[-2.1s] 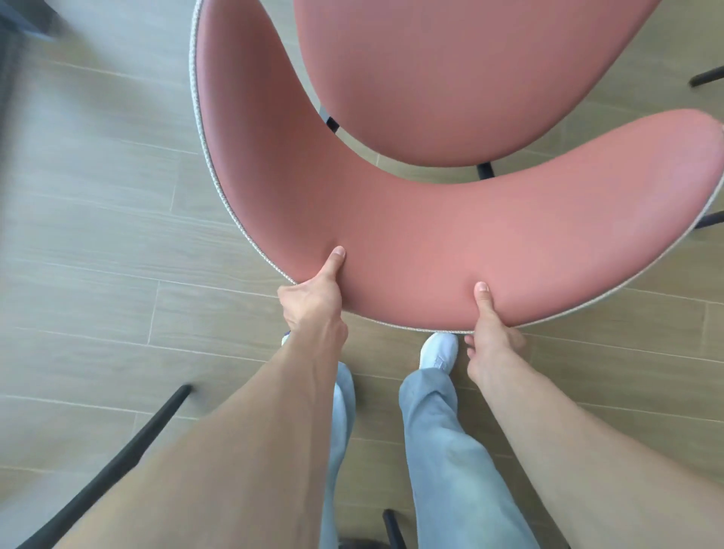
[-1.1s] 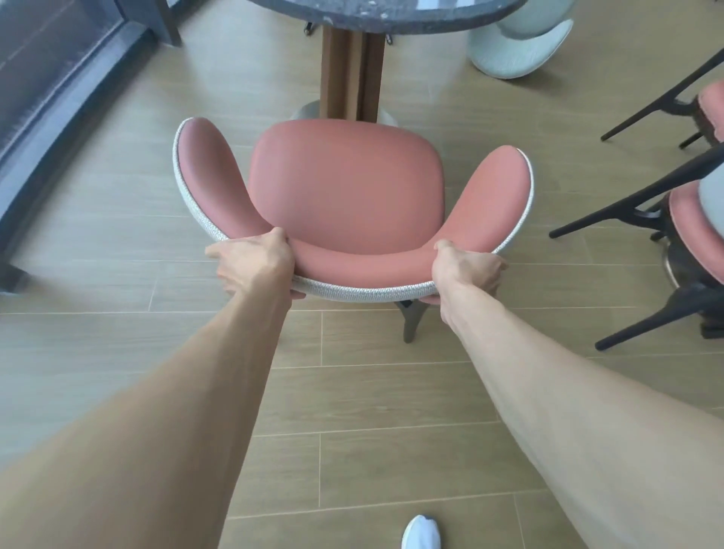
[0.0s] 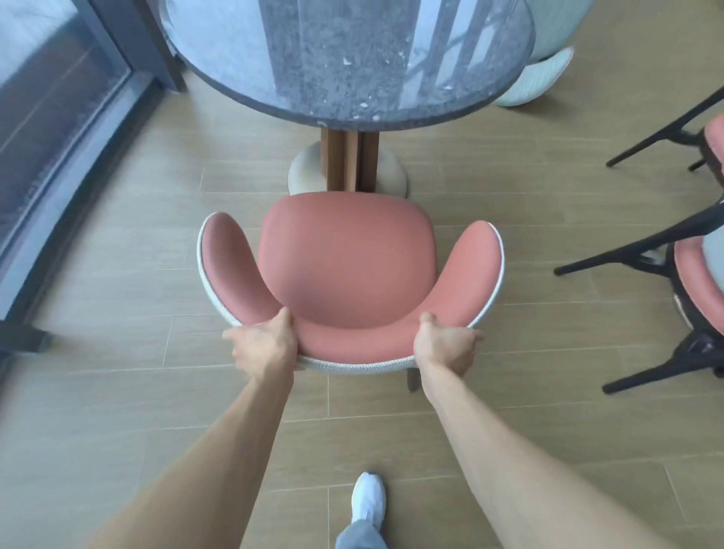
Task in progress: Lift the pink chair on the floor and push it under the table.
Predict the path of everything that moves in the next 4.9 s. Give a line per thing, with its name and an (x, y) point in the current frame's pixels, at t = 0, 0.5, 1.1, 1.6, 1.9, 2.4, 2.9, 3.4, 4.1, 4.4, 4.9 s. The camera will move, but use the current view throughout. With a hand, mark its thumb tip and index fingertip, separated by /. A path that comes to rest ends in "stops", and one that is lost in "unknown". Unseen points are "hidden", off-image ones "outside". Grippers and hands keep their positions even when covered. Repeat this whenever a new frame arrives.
pink chair with black legs: (348, 292) (352, 290) (340, 280) (340, 280) (340, 280) (342, 285) (344, 295) (345, 262) (340, 230) stops
left hand: (288, 310)/(256, 332) (234, 254)/(254, 266) (187, 120)/(218, 143) (267, 171)/(286, 203) (305, 209)/(313, 240) (339, 313)/(331, 324) (340, 331)/(332, 343) (340, 304)/(329, 316) (336, 276)/(326, 288) (336, 253)/(324, 263) outside/(330, 37)
right hand: (427, 310)/(452, 331) (457, 248)/(461, 259) (356, 147)/(350, 150) (368, 203)/(364, 214) (351, 240)/(361, 252) (354, 316)/(370, 325) (345, 333)/(359, 343) (346, 307)/(366, 312) (341, 278)/(362, 284) (343, 253)/(354, 263) (366, 7)/(358, 63)

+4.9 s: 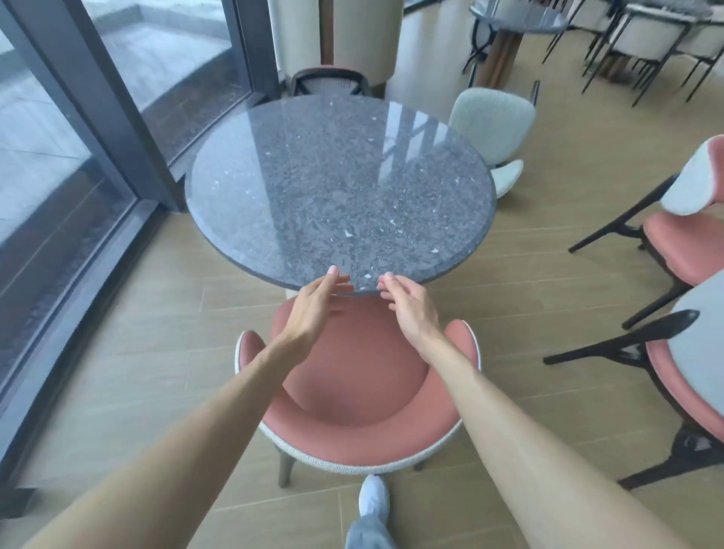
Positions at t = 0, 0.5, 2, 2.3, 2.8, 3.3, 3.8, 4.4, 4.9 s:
left hand: (336, 267)/(353, 281) (414, 178)/(445, 182) (706, 25)/(711, 37) outside/(641, 10) outside outside outside outside outside
right hand: (384, 273)/(376, 295) (552, 195)/(521, 182) outside (692, 5)/(675, 7) outside outside outside outside outside

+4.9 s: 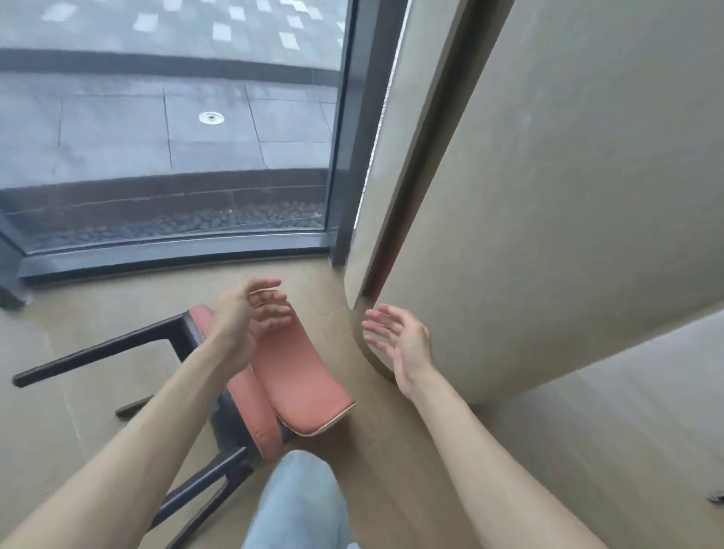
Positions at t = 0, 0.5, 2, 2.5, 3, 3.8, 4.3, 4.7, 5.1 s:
pink chair with black legs: (251, 391) (251, 391) (251, 424) (241, 427) (194, 426) (96, 466) (20, 506) outside outside
left hand: (264, 283)/(278, 285) (280, 306)/(286, 301) (335, 386)/(339, 382) unknown
right hand: (388, 311)/(376, 311) (349, 287)/(343, 293) (319, 377)/(329, 383) (317, 375)/(328, 383) (295, 375)/(305, 374) (199, 382)/(219, 371) (104, 393)/(130, 367) (36, 416)/(68, 387) outside

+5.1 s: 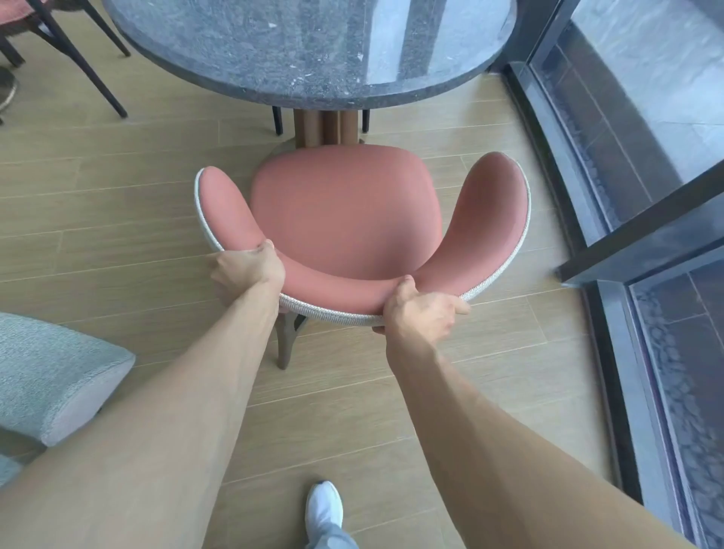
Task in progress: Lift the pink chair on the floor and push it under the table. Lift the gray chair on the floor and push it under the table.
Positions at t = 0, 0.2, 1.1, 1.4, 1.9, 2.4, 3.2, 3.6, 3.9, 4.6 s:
pink chair with black legs: (353, 243) (347, 232) (354, 225) (354, 225) (354, 225) (354, 225) (354, 266) (348, 257) (344, 258) (367, 290)
left hand: (268, 241)/(235, 258) (272, 220)/(239, 237) (289, 153)/(302, 188) outside outside/(330, 35) (342, 227)/(335, 238) (349, 270)/(341, 283) (349, 251)/(339, 267) (344, 245)/(333, 261) (328, 0)/(337, 33)
right hand: (408, 278)/(438, 299) (402, 254)/(432, 272) (469, 156)/(454, 188) outside (418, 3)/(407, 67) (344, 216)/(366, 242) (359, 264)/(357, 274) (355, 245)/(359, 256) (347, 240)/(352, 251) outside/(332, 23)

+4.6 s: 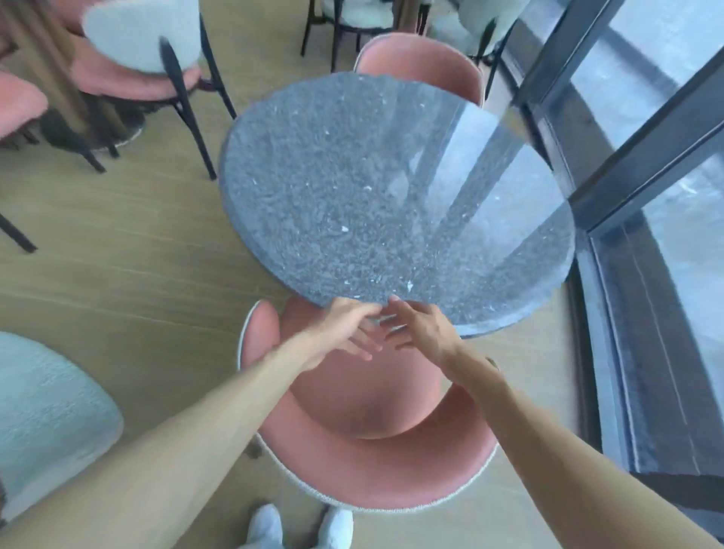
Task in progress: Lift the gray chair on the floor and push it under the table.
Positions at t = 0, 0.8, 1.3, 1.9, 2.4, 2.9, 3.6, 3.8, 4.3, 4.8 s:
gray fabric chair: (47, 419) (47, 419) (47, 419) (47, 419) (47, 419) (47, 419) (47, 419) (47, 419) (47, 419) (51, 446)

